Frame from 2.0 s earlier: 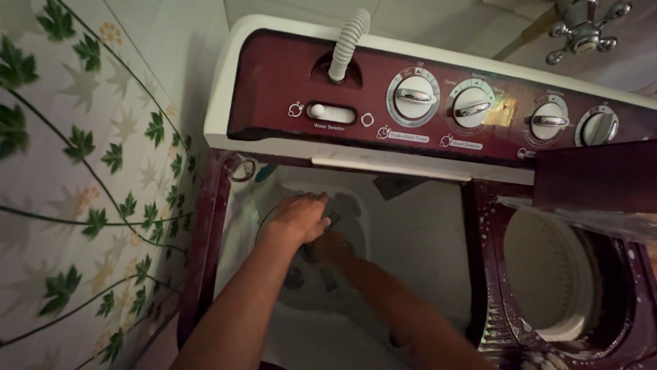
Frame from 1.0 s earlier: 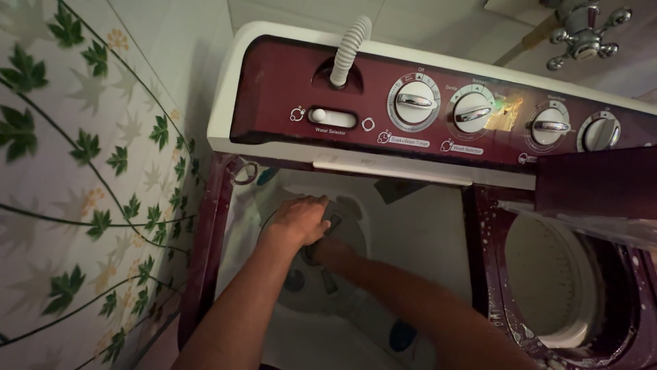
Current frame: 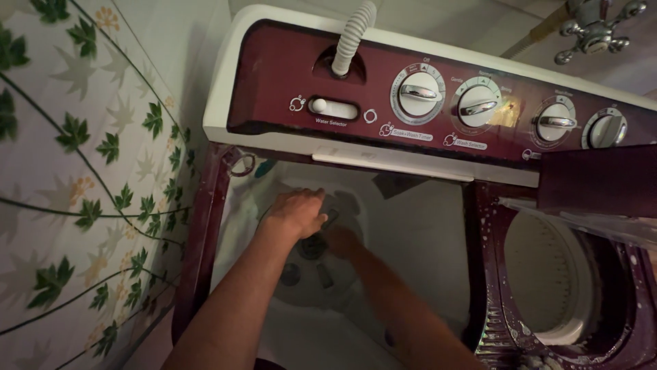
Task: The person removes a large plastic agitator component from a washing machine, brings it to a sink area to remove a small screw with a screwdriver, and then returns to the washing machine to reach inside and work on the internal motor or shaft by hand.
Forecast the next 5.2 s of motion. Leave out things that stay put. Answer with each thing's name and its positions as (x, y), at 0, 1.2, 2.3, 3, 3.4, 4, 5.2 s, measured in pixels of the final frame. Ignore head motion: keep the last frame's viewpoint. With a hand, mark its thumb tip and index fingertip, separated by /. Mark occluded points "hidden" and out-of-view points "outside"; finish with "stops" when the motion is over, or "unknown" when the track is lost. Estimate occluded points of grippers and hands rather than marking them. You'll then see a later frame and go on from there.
right hand: (327, 245)/(325, 239) (314, 233)/(315, 229) (318, 240)/(317, 237) (322, 244)/(324, 242) (302, 246)/(301, 243) (308, 247)/(307, 243) (313, 231)/(312, 226)

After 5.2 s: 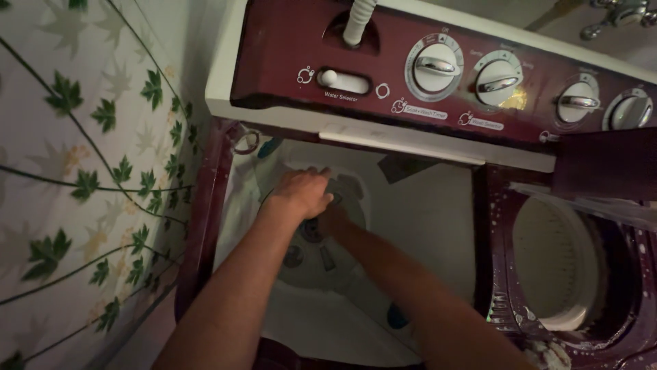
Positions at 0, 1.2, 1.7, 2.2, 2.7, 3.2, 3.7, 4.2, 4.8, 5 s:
green-handled screwdriver: hidden hidden hidden hidden hidden hidden hidden hidden (386, 274) (445, 338)
left hand: (330, 197)/(325, 172) (339, 195)/(334, 172) (336, 198)/(332, 172) (339, 196)/(335, 169) (336, 196)/(333, 170) (339, 193)/(338, 167) (336, 195)/(332, 167) (336, 197)/(333, 167) (330, 286)/(315, 240) (318, 331)/(306, 291)
right hand: (312, 214)/(311, 209) (317, 217)/(312, 209) (298, 210)/(298, 202) (301, 225)/(298, 211) (316, 202)/(307, 203) (309, 216)/(306, 211) (305, 228)/(303, 222) (298, 220)/(294, 215) (392, 290)/(383, 265) (449, 349)/(448, 315)

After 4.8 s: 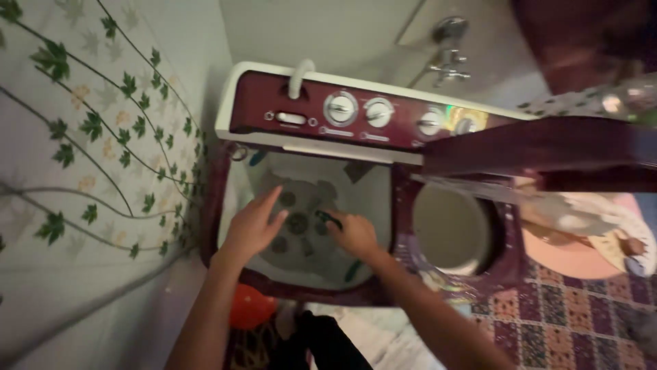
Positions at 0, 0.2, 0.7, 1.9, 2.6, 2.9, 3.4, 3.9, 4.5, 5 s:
green-handled screwdriver: (328, 218) (353, 245) (262, 198) (249, 190) (454, 329) outside outside (645, 353) outside (637, 263)
left hand: (283, 214)/(276, 188) (275, 238)/(270, 218) (274, 196)/(283, 208) (248, 202)/(241, 200) (450, 348)/(440, 324) outside outside (641, 361)/(626, 350) outside outside/(647, 265)
right hand: (331, 226)/(329, 214) (353, 249)/(357, 233) (294, 226)/(279, 207) (288, 192)/(289, 195) (486, 325)/(484, 319) outside outside outside outside/(654, 290) (631, 255)/(617, 258)

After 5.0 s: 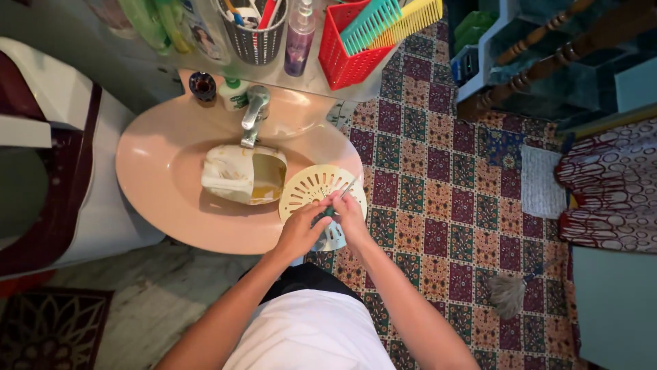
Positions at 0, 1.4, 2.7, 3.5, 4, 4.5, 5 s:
small round grey pulsator cap: hidden (256, 227) outside outside outside hidden hidden
left hand: (330, 221)/(327, 209) (245, 245)/(248, 238) outside outside outside outside outside
right hand: (337, 196)/(329, 198) (326, 192)/(324, 176) outside outside outside outside outside

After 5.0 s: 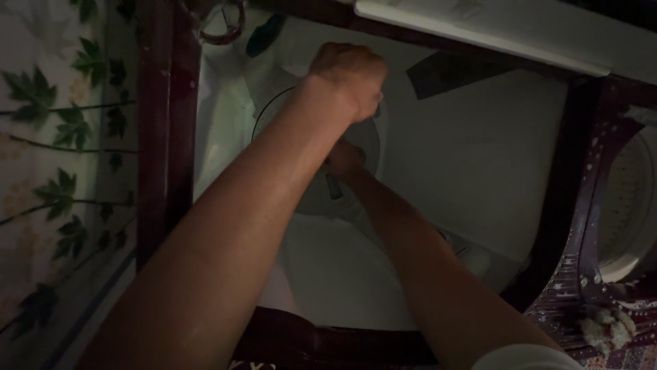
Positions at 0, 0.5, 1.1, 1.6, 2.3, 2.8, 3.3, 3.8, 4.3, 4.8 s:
left hand: (372, 94)/(360, 89) (375, 95)/(363, 90) (382, 95)/(371, 88) (382, 103)/(372, 95) (394, 97)/(384, 79) (397, 104)/(384, 95) (370, 98)/(374, 83) (379, 95)/(374, 64) (365, 128)/(365, 95) (461, 310)/(428, 234)
right hand: (316, 162)/(317, 139) (316, 157)/(320, 144) (328, 148)/(335, 150) (331, 140)/(336, 139) (333, 132)/(338, 125) (320, 131)/(325, 121) (329, 137)/(332, 123) (308, 151)/(308, 133) (337, 205)/(318, 176) (600, 357)/(596, 310)

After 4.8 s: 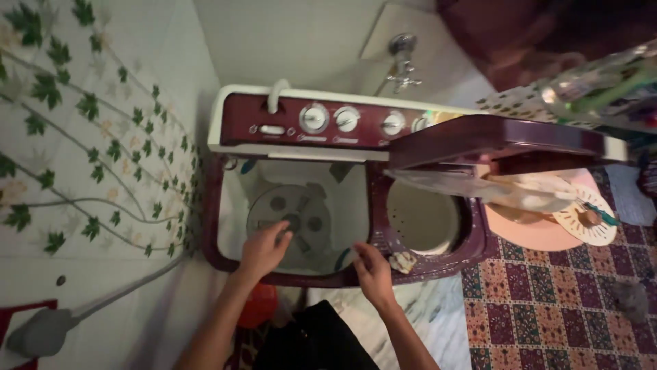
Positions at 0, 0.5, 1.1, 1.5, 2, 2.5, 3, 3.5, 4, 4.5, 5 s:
chrome cross tap handle: (403, 80) (414, 94) (405, 94) (399, 89) stops
left hand: (289, 234)/(286, 222) (421, 91)/(401, 93) (406, 80)/(402, 88) (407, 84)/(396, 81) (303, 241)/(300, 231) (301, 254)/(299, 246) (295, 234)/(294, 230) (294, 188)/(300, 192) (300, 171)/(303, 176) (305, 176)/(310, 182) (288, 184)/(303, 186)
right hand: (357, 258)/(356, 244) (394, 236)/(391, 228) (411, 207)/(405, 200) (406, 209)/(400, 203) (384, 223)/(380, 215) (366, 247)/(361, 236) (349, 237)/(344, 226) (309, 182)/(302, 180) (306, 170)/(301, 170) (297, 185)/(291, 185) (299, 192)/(294, 194)

